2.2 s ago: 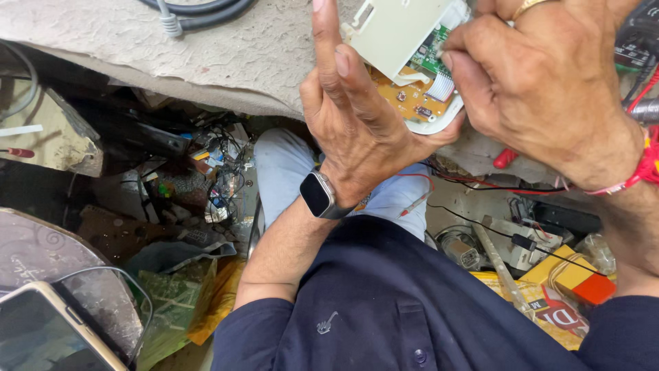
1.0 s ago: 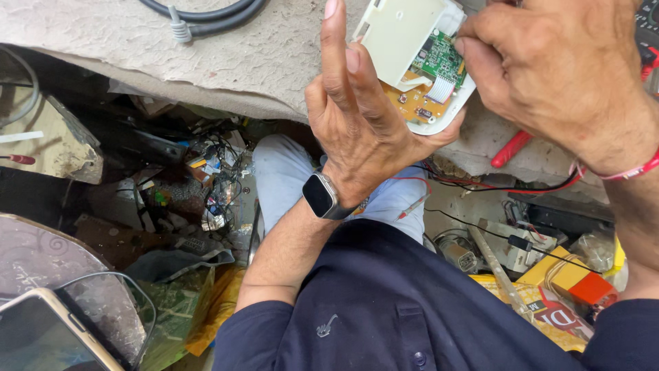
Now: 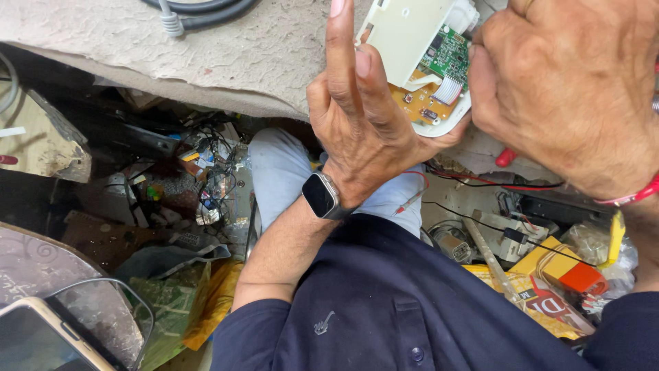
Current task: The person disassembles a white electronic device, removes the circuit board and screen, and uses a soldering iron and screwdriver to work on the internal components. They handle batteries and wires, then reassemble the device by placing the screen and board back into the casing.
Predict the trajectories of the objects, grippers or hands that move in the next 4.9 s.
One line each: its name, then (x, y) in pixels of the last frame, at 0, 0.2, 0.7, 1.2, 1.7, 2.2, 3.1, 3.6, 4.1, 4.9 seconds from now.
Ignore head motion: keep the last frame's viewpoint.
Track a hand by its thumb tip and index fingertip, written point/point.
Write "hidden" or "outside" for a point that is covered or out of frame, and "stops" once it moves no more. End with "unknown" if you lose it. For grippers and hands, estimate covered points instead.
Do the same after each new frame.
white device casing with circuit boards: (432, 56) (444, 57) (446, 56) (447, 53) (445, 56) (437, 55) (443, 54) (479, 38) (503, 37) (511, 30)
small cotton wad: (467, 52) (468, 51) (472, 66) (466, 65) (460, 65) (454, 65) (455, 66) (464, 51) (475, 35) hidden
left hand: (445, 103)/(365, 54) (446, 106)/(369, 56) (444, 105)/(367, 56) (447, 99)/(365, 57) (447, 103)/(364, 57) (451, 104)/(361, 51) (451, 102)/(365, 52) (474, 98)/(377, 42) (496, 100)/(394, 43) (500, 102)/(408, 36)
right hand: (483, 53)/(506, 60) (479, 67)/(493, 64) (485, 68)/(489, 60) (473, 49)/(476, 67) (471, 48)/(480, 46) (467, 71)/(470, 65) (474, 68)/(492, 65) (467, 77)/(488, 77) (483, 50)/(495, 45) (503, 34)/(528, 45)

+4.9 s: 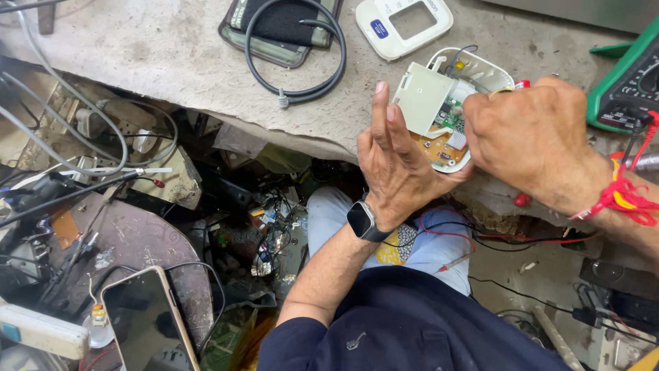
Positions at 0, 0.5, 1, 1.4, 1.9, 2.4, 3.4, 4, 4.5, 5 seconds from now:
white device casing with circuit boards: (458, 108) (449, 116) (441, 120) (439, 121) (465, 113) (464, 113) (455, 111) (437, 113) (433, 119) (442, 108)
small cotton wad: hidden hidden (456, 106) hidden hidden hidden hidden hidden hidden (551, 145)
left hand: (476, 155)/(390, 108) (466, 155)/(387, 113) (461, 154)/(379, 112) (457, 153)/(373, 117) (481, 160)/(397, 114) (484, 160)/(402, 113) (482, 159)/(400, 113) (470, 152)/(395, 111) (469, 154)/(394, 118) (477, 177)/(389, 117)
right hand: (471, 114)/(490, 121) (474, 120)/(486, 118) (460, 111)/(478, 110) (462, 127)/(478, 125) (490, 118)/(502, 115) (485, 113)/(504, 115) (476, 122)/(493, 125) unknown

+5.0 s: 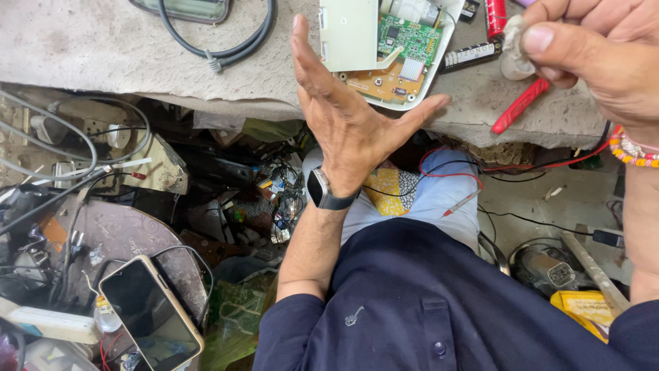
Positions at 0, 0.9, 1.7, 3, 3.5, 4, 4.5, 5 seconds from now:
LCD screen in white frame: (349, 31) (344, 28) (398, 5) (377, 1) (374, 13) (374, 13) (397, 5) outside
small cotton wad: (514, 36) hidden hidden hidden outside outside outside hidden
left hand: (440, 99)/(291, 45) (352, 52)/(268, 10) outside (348, 42)/outside (331, 49)/(306, 11) (332, 53)/(318, 15) (356, 55)/(365, 15) (368, 56)/(377, 26)
right hand: (533, 32)/(518, 39) (648, 21)/(626, 32) outside outside (434, 10)/outside (429, 29)/(415, 9) (420, 51)/(422, 21) (421, 52)/(443, 4)

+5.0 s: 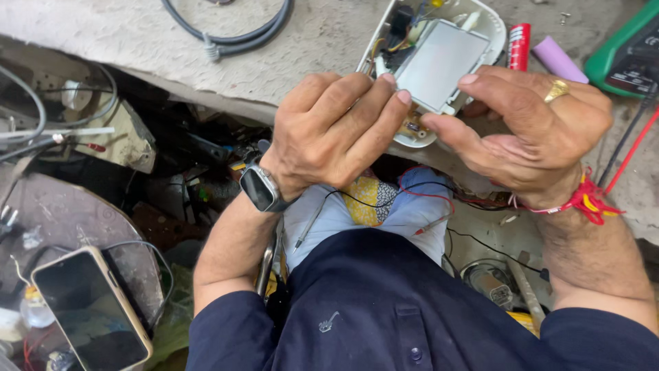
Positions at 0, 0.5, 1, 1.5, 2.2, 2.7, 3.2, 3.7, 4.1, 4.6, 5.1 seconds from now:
white device casing with circuit boards: (432, 67) (425, 56) (422, 52) (423, 58) (445, 71) (445, 71) (445, 71) (445, 71) (445, 71) (445, 71) (416, 69)
LCD screen in white frame: (440, 65) (444, 54) (458, 51) (447, 58) (452, 69) (456, 63) (459, 63) (458, 66) (454, 63) (420, 66) (420, 66)
left hand: (379, 110)/(398, 88) (358, 89)/(304, 57) (356, 100)/(322, 63) (366, 96)/(352, 62) (403, 110)/(425, 81) (422, 101)/(427, 86) (416, 108)/(437, 81) (411, 109)/(436, 76) (416, 106)/(441, 69) (416, 143)/(419, 108) (396, 124)/(359, 73)
right hand: (434, 116)/(471, 82) (445, 115)/(475, 83) (450, 107)/(485, 73) (442, 110)/(471, 81) (461, 117)/(485, 95) (467, 114)/(492, 90) (487, 115)/(505, 90) (519, 89)/(533, 78) (542, 71)/(549, 72) (597, 102)/(595, 105) (571, 128)/(587, 104)

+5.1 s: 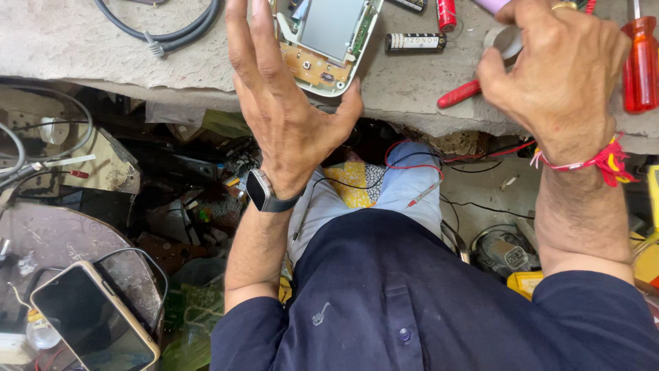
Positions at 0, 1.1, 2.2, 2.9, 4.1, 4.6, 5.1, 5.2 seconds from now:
white device casing with circuit boards: (324, 26) (310, 22) (310, 22) (310, 22) (284, 30) stops
black and white battery: (409, 3) outside (396, 9) (395, 10) (384, 5) (381, 14) stops
left hand: (334, 90)/(261, 34) (430, 60)/(430, 52) (408, 49)/(404, 33) (408, 51)/(405, 38) (300, 103)/(256, 61) (305, 98)/(264, 65) stops
right hand: (500, 57)/(507, 29) outside (426, 20)/outside outside outside (412, 1)/(425, 2) outside (415, 0)/outside

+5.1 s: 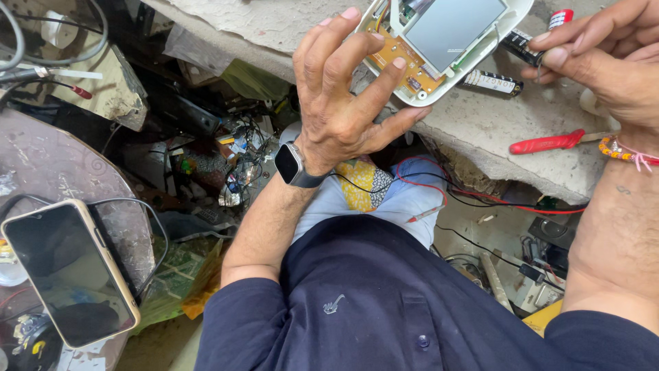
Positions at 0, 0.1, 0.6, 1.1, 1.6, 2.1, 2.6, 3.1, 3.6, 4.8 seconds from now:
black and white battery: (523, 48) (521, 48) (520, 49) (519, 54) (528, 32) (533, 30) (545, 30) (546, 35) (532, 41) (532, 36)
right hand: (561, 45)/(581, 50) (561, 47)/(580, 52) (555, 49)/(587, 58) (561, 49)/(581, 50) (552, 25)/(534, 19) (565, 19)/(548, 17) (577, 23)/(553, 35) (574, 27)/(546, 41) (557, 40)/(547, 49) (561, 26)/(529, 30)

